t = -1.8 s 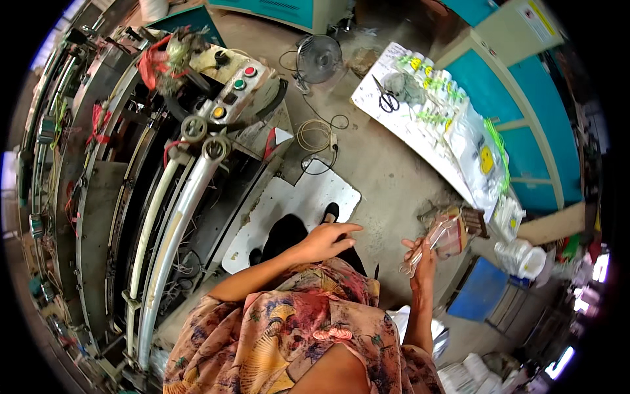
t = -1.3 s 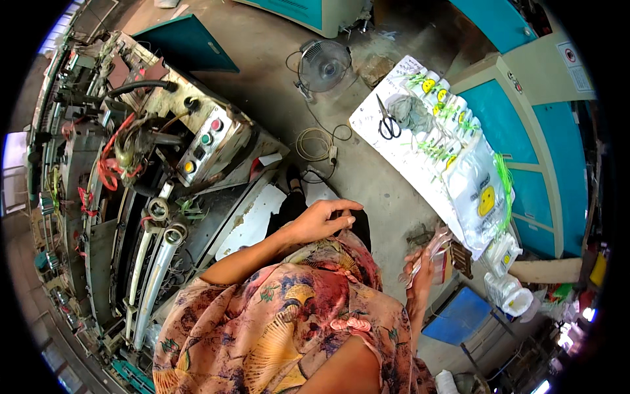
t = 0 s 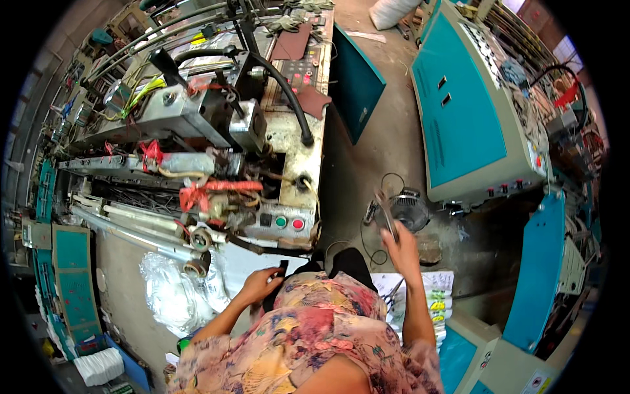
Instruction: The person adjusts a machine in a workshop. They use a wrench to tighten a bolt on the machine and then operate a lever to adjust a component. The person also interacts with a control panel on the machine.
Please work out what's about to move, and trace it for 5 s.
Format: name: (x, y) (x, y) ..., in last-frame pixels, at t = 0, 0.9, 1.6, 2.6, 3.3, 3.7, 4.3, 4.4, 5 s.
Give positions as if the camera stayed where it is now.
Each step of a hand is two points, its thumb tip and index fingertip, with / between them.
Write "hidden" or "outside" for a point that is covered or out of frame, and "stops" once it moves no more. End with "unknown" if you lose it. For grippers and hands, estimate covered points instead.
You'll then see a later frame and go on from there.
silver open-ended wrench: (386, 214) (291, 55) (298, 60) stops
silver open-ended wrench: (386, 214) (291, 55) (299, 60) stops
large round metal washer: hidden hidden hidden hidden (331, 64) (332, 95) (319, 117) (314, 121) (205, 138)
left hand: (282, 280)/(281, 271) (341, 293)/(342, 295) (332, 277)/(330, 275) (349, 264)/(343, 263) (340, 70)/(320, 66) (333, 88)/(327, 91) (325, 111)/(306, 102) (321, 115)/(300, 107) (239, 121)/(148, 160)
right hand: (385, 232)/(387, 230) (303, 59)/(298, 53) outside (316, 42)/(317, 39) (334, 57)/(331, 57) (326, 71)/(317, 71) (333, 67)/(326, 69) (334, 97)/(329, 100) (225, 121)/(229, 129)

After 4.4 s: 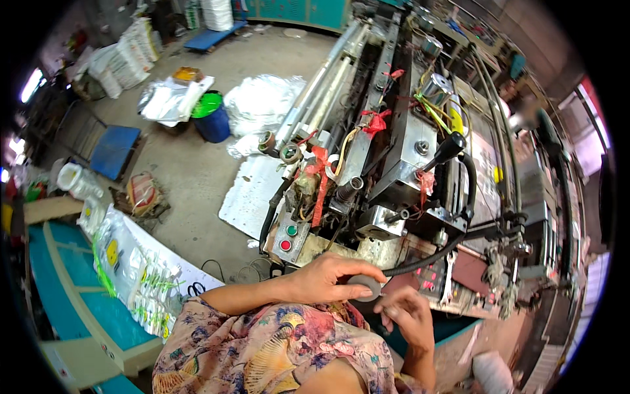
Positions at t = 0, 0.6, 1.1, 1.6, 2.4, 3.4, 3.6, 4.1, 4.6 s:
large round metal washer: (363, 288) (362, 190) (365, 189) (356, 187) (356, 199) (352, 200) (358, 198) (352, 201) (353, 201)
left hand: (367, 295)/(382, 279) (368, 225)/(353, 131) (374, 216)/(374, 158) (373, 202)/(360, 163) (376, 201)/(359, 175) (376, 209)/(360, 176) (378, 209)/(362, 180) (380, 209)/(357, 180) (376, 208)/(354, 181)
right hand: (388, 310)/(386, 305) (376, 210)/(367, 212) (377, 202)/(368, 204) (377, 199)/(368, 181) (365, 199)/(354, 177) (349, 200)/(371, 185) (354, 201)/(378, 187) (348, 202)/(369, 186) (367, 206)/(378, 187)

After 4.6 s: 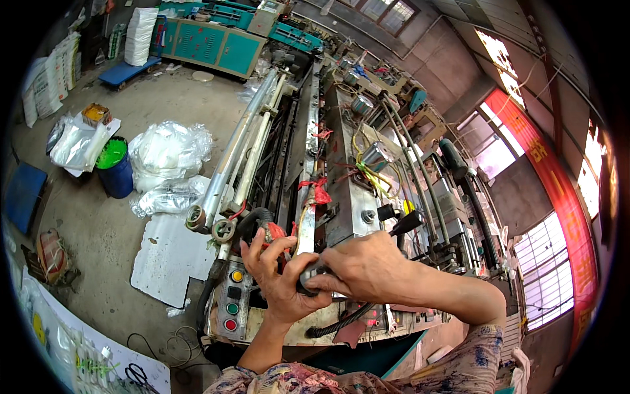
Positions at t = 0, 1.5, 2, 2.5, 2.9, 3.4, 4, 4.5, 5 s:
silver open-ended wrench: (391, 318) (391, 318) (391, 318) (391, 318) (391, 315) (392, 313) (381, 310) (414, 333) (220, 331)
left hand: (338, 281)/(309, 258) (338, 283)/(308, 257) (337, 284)/(308, 258) (330, 278)/(307, 257) (324, 284)/(296, 250) (296, 275)/(277, 235) (364, 327)/(373, 313) (388, 344)/(387, 332) (226, 351)/(229, 348)
right hand: (327, 281)/(335, 260) (315, 283)/(327, 264) (316, 283)/(326, 263) (317, 284)/(327, 261) (321, 288)/(332, 277) (394, 331)/(397, 329) (384, 325)/(390, 322) (405, 337)/(408, 333) (330, 345)/(331, 338)

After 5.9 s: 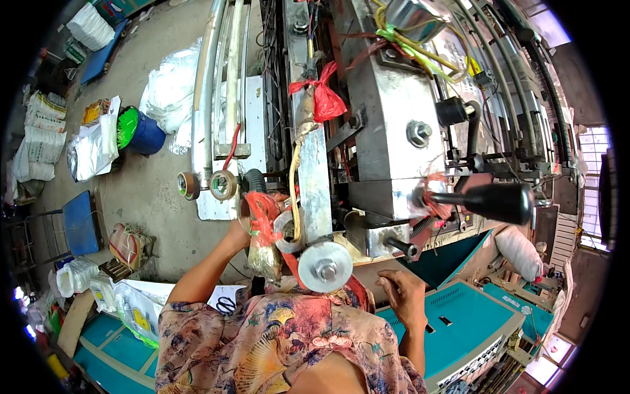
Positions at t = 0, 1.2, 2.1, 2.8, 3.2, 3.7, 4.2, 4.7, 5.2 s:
steel hex nut: hidden hidden hidden (440, 222) (438, 204) (424, 129) (420, 135) stops
left hand: (266, 224)/(262, 224) (307, 180)/(314, 188) (316, 182)/(319, 191) (290, 181)/(289, 180) (294, 186)/(295, 187) (306, 181)/(311, 183) (313, 177)/(320, 179) (314, 174)/(319, 173) (317, 181)/(317, 177)
right hand: (383, 280)/(383, 274) (434, 248)/(435, 243) (411, 164)/(464, 129) (441, 233)/(445, 227) (442, 231)/(448, 225) (446, 145)/(438, 120) (446, 169)/(435, 122) (421, 138)/(456, 131) (426, 157)/(444, 126)

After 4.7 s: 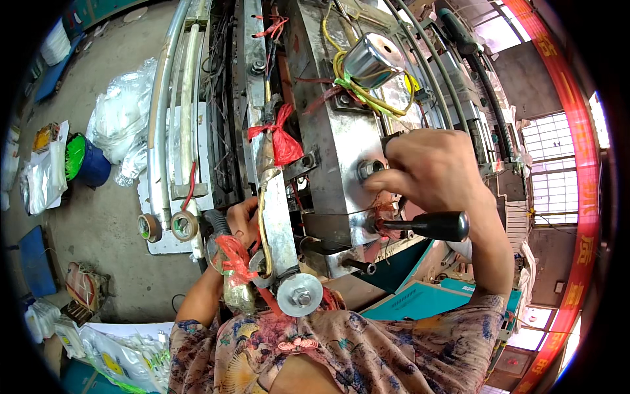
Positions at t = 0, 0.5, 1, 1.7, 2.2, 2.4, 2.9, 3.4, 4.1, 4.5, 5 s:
left hand: (264, 204)/(268, 203) (267, 211)/(266, 206) (261, 211)/(262, 213) (261, 212)/(265, 215) (263, 211)/(270, 215) (263, 209)/(271, 213) (263, 210)/(270, 212) (263, 211)/(271, 213) (266, 214)/(273, 215) (269, 218)/(274, 214) (264, 215)/(267, 208)
right hand: (369, 174)/(400, 164) (374, 190)/(389, 162) (373, 186)/(372, 159) (377, 190)/(372, 162) (372, 191)/(394, 164) (375, 195)/(391, 163) (364, 191)/(375, 162) (379, 196)/(376, 150) (375, 190)/(386, 167) (366, 192)/(386, 169) (373, 184)/(373, 158)

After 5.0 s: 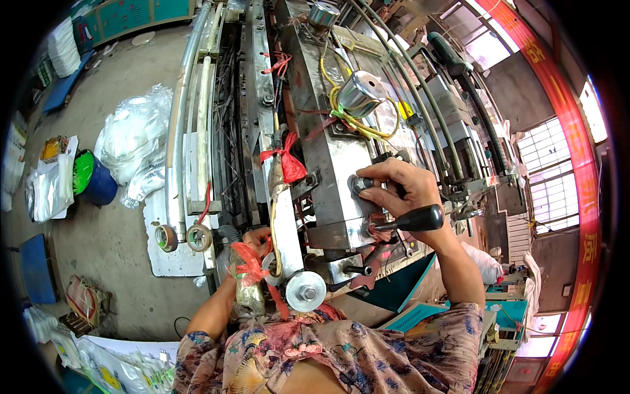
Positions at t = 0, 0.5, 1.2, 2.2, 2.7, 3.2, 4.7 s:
silver open-ended wrench: hidden hidden (146, 320) (303, 187) (307, 165) (312, 171) (295, 174)
silver open-ended wrench: hidden hidden (392, 228) (443, 213) (396, 189) (394, 174) (397, 167)
left hand: (270, 235)/(273, 229) (206, 246)/(206, 238) (168, 350)/(161, 336) (274, 185)/(280, 177) (296, 158)/(302, 159) (293, 159)/(302, 162) (266, 190)/(268, 167)
right hand: (366, 196)/(365, 174) (423, 251)/(419, 252) (400, 245)/(405, 240) (446, 239)/(433, 238) (423, 211)/(416, 207) (413, 174)/(415, 175) (411, 176)/(423, 173)

